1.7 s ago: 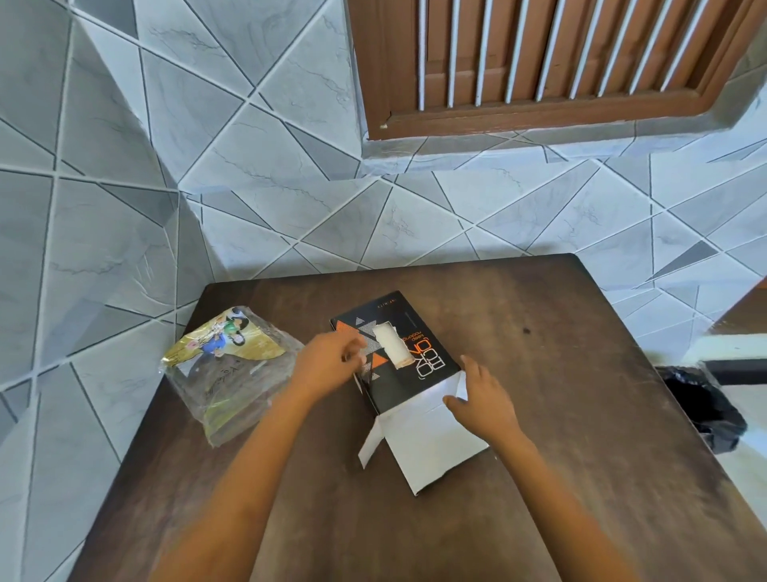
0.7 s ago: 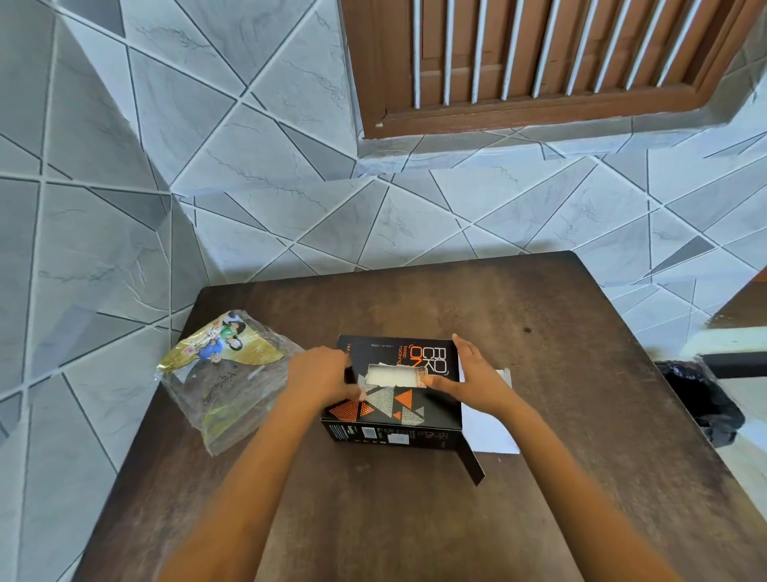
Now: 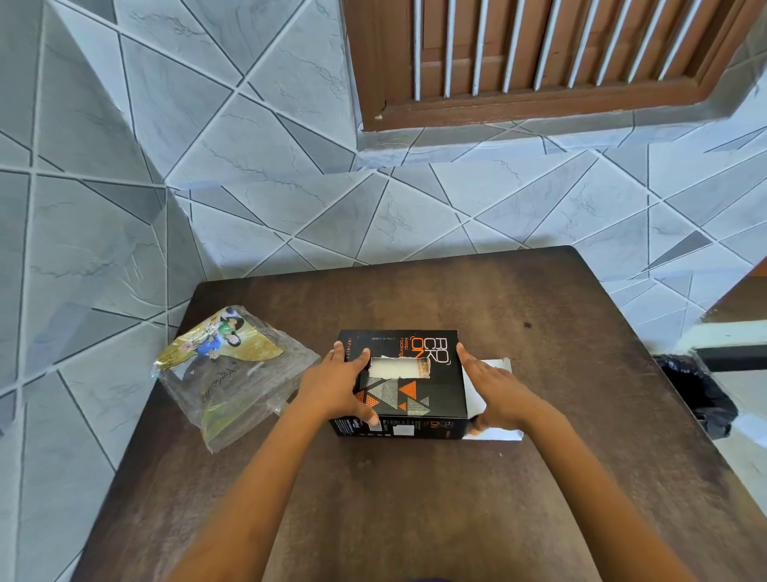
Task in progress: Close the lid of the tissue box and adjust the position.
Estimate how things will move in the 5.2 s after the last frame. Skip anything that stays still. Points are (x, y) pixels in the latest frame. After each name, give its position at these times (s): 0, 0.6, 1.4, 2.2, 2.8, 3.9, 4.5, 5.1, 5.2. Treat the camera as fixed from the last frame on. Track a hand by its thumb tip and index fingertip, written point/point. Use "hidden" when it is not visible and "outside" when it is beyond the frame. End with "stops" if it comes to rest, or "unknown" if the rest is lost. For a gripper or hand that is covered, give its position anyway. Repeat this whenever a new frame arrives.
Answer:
black and orange tissue box: (400, 382) (401, 378) (403, 375) (406, 374) (404, 374) (397, 292) (393, 275) stops
left hand: (377, 420)/(368, 341) (384, 421)/(366, 344) (394, 412)/(366, 344) (394, 411)/(365, 343) (395, 412)/(367, 345) (353, 308)/(370, 287) (354, 294)/(366, 270) (283, 362)/(279, 353) (255, 374)/(251, 368)
right hand: (468, 426)/(461, 340) (461, 378)/(464, 347) (476, 389)/(494, 336) (466, 345)/(465, 331) (466, 347)/(459, 339) (440, 303)/(438, 275) (433, 289)/(435, 258) (347, 348)/(344, 320) (332, 358)/(328, 329)

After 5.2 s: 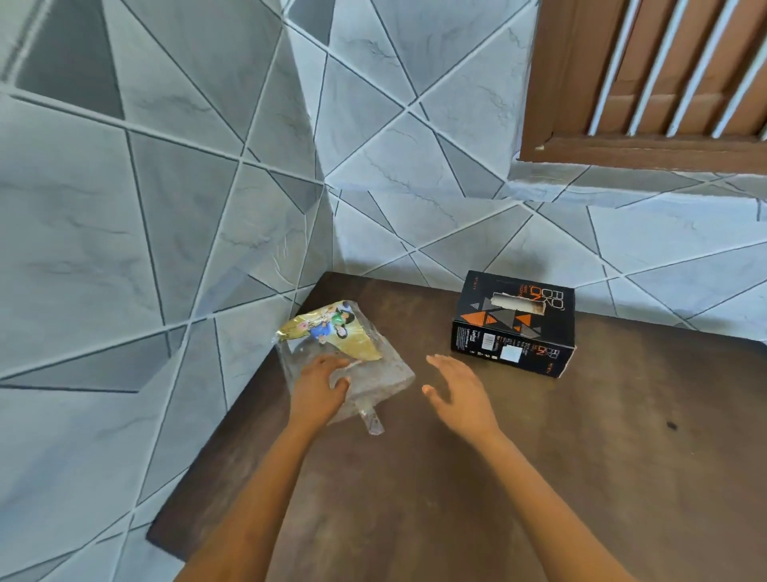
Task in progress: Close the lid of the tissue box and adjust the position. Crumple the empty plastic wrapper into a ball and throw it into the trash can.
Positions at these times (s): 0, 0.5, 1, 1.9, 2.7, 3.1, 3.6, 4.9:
clear and yellow plastic wrapper: (343, 360) (321, 362) (331, 350) (356, 397) (400, 386) (390, 386) (550, 493) outside
left hand: (351, 375)/(348, 367) (298, 382)/(286, 362) (296, 379)/(302, 376) (358, 388)/(376, 334) (375, 377)/(386, 341) (378, 398)/(378, 381) (510, 460)/(532, 464) outside
right hand: (424, 384)/(427, 354) (371, 371)/(392, 361) (373, 375)/(389, 371) (373, 386)/(363, 367) (394, 394)/(406, 379) (403, 399)/(408, 380) (567, 514)/(573, 504) outside

